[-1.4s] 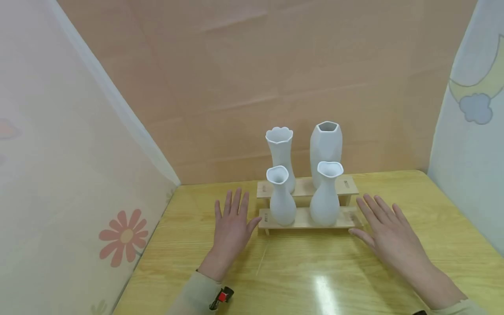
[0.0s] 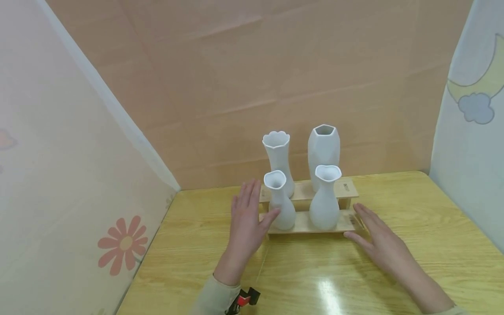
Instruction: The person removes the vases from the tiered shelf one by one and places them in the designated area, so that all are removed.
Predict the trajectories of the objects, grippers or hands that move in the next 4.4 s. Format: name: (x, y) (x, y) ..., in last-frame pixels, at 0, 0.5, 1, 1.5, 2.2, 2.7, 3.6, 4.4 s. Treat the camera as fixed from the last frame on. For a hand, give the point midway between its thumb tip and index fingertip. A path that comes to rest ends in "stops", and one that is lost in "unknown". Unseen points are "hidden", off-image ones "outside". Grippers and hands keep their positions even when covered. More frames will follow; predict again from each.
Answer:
slim white teardrop vase: (280, 202) (280, 202) (280, 202) (280, 202) (281, 202) (280, 203) (260, 204) (229, 199)
left hand: (273, 197) (281, 193) (282, 191) (285, 192) (286, 195) (285, 195) (261, 195) (228, 189)

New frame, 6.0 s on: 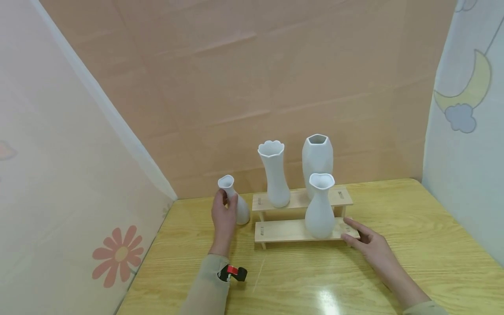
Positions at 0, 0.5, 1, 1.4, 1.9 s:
left hand: (236, 193) (236, 192) (228, 194) (227, 192) (250, 191)

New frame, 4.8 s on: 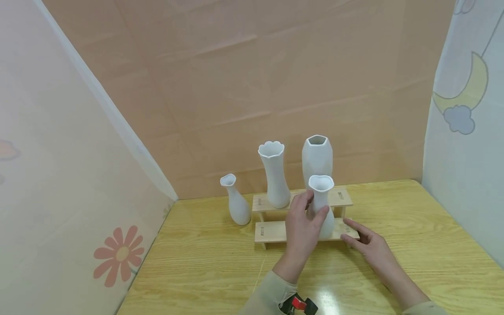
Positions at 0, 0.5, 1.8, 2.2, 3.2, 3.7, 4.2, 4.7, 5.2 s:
white bulb vase with wavy lip: (320, 208) (310, 213) (234, 224) (221, 220) (214, 208) stops
left hand: (329, 202) (317, 207) (234, 218) (219, 213) (213, 202) (213, 199) (212, 197) (211, 197) (206, 197)

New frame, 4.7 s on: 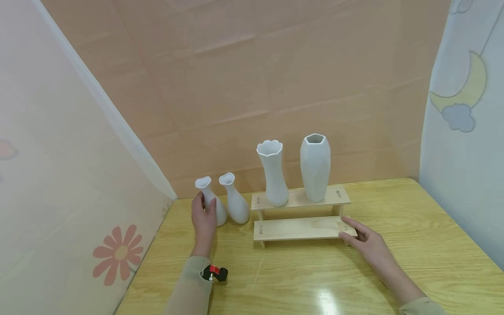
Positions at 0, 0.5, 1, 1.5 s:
left hand: (210, 196) (206, 196) (221, 188) (251, 177)

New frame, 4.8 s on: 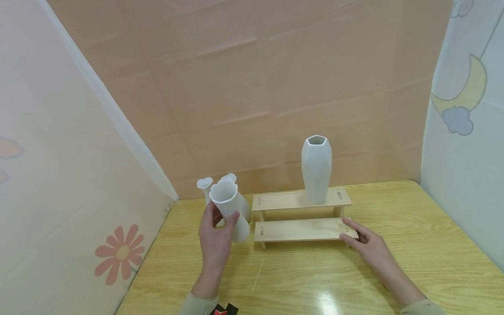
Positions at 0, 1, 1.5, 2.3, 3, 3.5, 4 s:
left hand: (232, 206) (231, 214) (231, 214) (231, 213) (221, 205) (252, 189) (295, 171)

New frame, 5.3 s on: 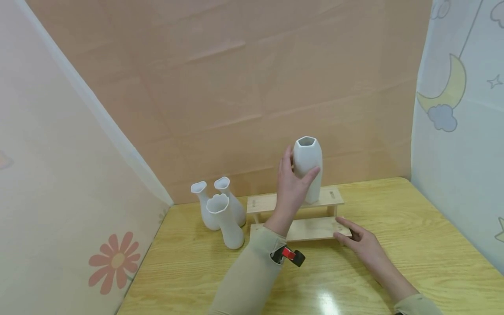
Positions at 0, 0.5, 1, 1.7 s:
tall white faceted pentagonal vase: (308, 170) (308, 170) (309, 171) (300, 182)
left hand: (309, 157) (311, 156) (312, 157) (303, 170)

